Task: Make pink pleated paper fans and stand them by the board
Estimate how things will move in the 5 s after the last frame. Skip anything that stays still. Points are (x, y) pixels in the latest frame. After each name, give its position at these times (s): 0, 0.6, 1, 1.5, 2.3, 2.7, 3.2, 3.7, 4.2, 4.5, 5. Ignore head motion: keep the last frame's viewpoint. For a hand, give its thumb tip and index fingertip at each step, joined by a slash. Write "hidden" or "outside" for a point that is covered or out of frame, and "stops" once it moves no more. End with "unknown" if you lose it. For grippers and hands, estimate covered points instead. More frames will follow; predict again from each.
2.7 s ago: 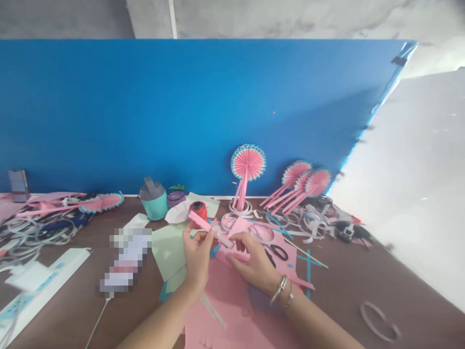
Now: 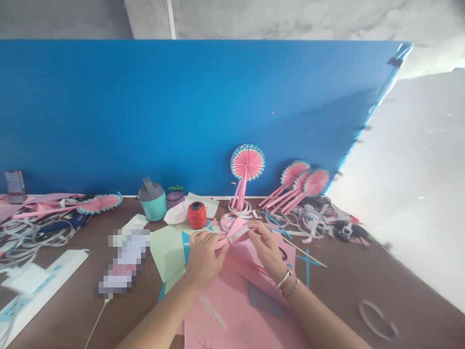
pink pleated paper fan with blue edge: (220, 242) (222, 242) (223, 242) (229, 248) (235, 274) (236, 273) (236, 283) (235, 287) (236, 282) (234, 283) (226, 248)
white tape strip with peel-off backing: (238, 234) (237, 234) (236, 236) (240, 241) (235, 259) (235, 260) (235, 265) (234, 268) (235, 265) (235, 264) (241, 239)
left hand: (226, 243)/(228, 242) (225, 242)/(228, 237) (228, 244)/(231, 239) (234, 253)/(235, 246) (233, 237)/(234, 238) (235, 240)/(232, 242) (235, 241)/(232, 245) (235, 243)/(231, 246) (235, 241)/(233, 246) (235, 240)/(236, 244) (236, 250)/(231, 245)
right hand: (249, 230)/(245, 231) (249, 237)/(243, 225) (245, 229)/(248, 223) (248, 229)/(250, 238) (235, 243)/(238, 243) (236, 243)/(239, 246) (240, 248)/(239, 253) (242, 252)/(234, 257) (237, 245)/(240, 245) (234, 243)/(233, 242) (250, 228)/(254, 231)

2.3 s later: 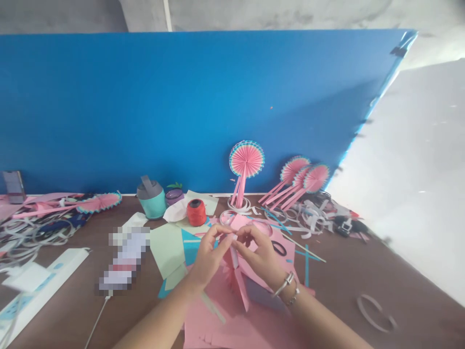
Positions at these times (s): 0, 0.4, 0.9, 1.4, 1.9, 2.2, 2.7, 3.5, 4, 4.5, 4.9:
pink pleated paper fan with blue edge: (234, 269) (235, 269) (235, 278) (234, 283) (235, 278) (233, 279) (225, 245) (223, 243) (226, 243) stops
white tape strip with peel-off backing: (234, 255) (234, 256) (234, 261) (233, 264) (234, 261) (235, 260) (240, 235) (233, 235) hidden hidden hidden
left hand: (232, 234)/(233, 235) (234, 236)/(231, 238) (234, 237)/(231, 241) (234, 239)/(230, 242) (234, 237)/(232, 243) (234, 236)/(235, 241) (235, 246)/(230, 242) (228, 241)/(229, 237) (231, 246)/(232, 242) stops
right hand: (234, 239)/(237, 240) (235, 239)/(238, 242) (239, 244)/(238, 249) (241, 248)/(233, 254) (236, 241)/(239, 242) (233, 239)/(232, 238) (249, 224)/(253, 227) (241, 238)/(235, 237) (235, 241)/(237, 247) stops

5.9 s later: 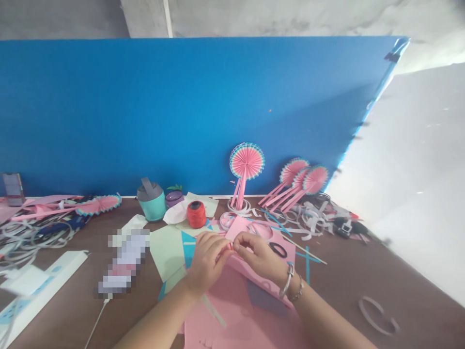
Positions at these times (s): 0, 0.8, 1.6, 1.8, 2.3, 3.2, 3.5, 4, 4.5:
pink pleated paper fan with blue edge: (227, 246) (227, 246) (221, 243) (217, 235) (216, 235) (226, 239) (228, 241) stops
long pink paper handle strip: hidden hidden (268, 271) (268, 271) (269, 270) (274, 237) (274, 238) (275, 240) (276, 241)
white tape strip with peel-off backing: hidden hidden (256, 223) (280, 218) hidden hidden hidden hidden hidden
left hand: (231, 248)/(232, 247) (231, 246)/(233, 245) (225, 242)/(227, 238) (219, 236)/(220, 233) (217, 234)/(217, 231) (227, 242)/(232, 240) (230, 245)/(234, 242) stops
right hand: (235, 245)/(236, 253) (237, 244)/(235, 249) (267, 220)/(266, 225) (285, 212)/(283, 220) (249, 259)/(248, 263) (246, 237)/(242, 244) (245, 238)/(243, 245) (246, 240)/(246, 246) (247, 239)/(248, 246)

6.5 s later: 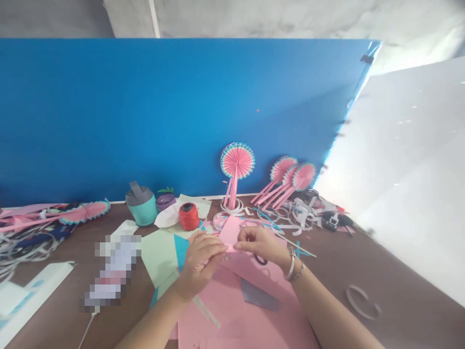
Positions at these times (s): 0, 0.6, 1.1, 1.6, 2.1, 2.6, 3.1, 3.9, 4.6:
pink pleated paper fan with blue edge: (225, 249) (216, 246) (210, 243) (211, 242) (216, 248) (222, 241) (223, 242) (222, 241) (211, 231)
long pink paper handle strip: (251, 241) (244, 248) (249, 258) hidden hidden hidden hidden hidden hidden
left hand: (223, 252)/(229, 251) (206, 238)/(208, 234) (203, 229)/(202, 225) (206, 233)/(206, 230) (212, 236)/(203, 225) (218, 240)/(217, 230) (219, 242)/(220, 237) (214, 236)/(215, 234) (199, 225)/(199, 231)
right hand: (232, 246)/(245, 248) (229, 240)/(231, 244) (230, 248)/(216, 240) (216, 255)/(220, 250) (214, 259)/(218, 244) (232, 245)/(224, 236) (223, 247)/(227, 237) (228, 251)/(230, 232) (239, 238)/(232, 236)

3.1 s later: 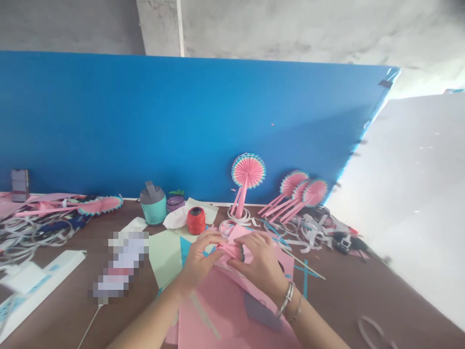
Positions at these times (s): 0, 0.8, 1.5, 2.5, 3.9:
pink pleated paper fan with blue edge: (230, 250) (229, 249) (218, 237) (223, 275) (223, 277)
thin roll of double-sided tape: hidden hidden hidden (261, 240) (241, 236)
left hand: (226, 250)/(227, 244) (221, 243)/(222, 241) (208, 230)/(206, 236) (226, 258)/(229, 256) (217, 241)/(216, 245)
right hand: (230, 255)/(234, 245) (234, 260)/(237, 241) (245, 248)/(238, 246) (259, 242)/(257, 245) (243, 247)/(242, 259)

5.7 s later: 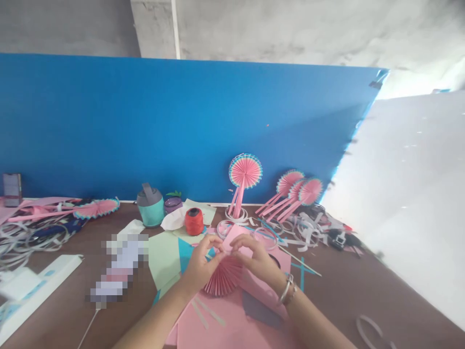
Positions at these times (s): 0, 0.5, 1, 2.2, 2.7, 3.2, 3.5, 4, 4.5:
pink pleated paper fan with blue edge: (221, 277) (221, 276) (229, 288) (229, 277) (230, 251) (228, 247) (226, 250) stops
long pink paper handle strip: (179, 315) (179, 316) (184, 320) (183, 295) (185, 254) (186, 243) (188, 242) (189, 243) (190, 246)
short white double-sided tape piece: (226, 247) (243, 239) (238, 244) (239, 242) (240, 234) (237, 242) (234, 250) stops
left hand: (224, 251)/(222, 246) (219, 261)/(215, 265) (225, 275)/(221, 274) (229, 272)/(229, 259) (225, 251)/(227, 242) (216, 248)/(228, 242) (219, 252)/(232, 245) stops
right hand: (235, 250)/(234, 252) (247, 240)/(246, 245) (241, 245)/(244, 250) (243, 263)/(236, 235) (240, 250)/(242, 226) (243, 240)/(244, 246) (237, 249)/(243, 256) stops

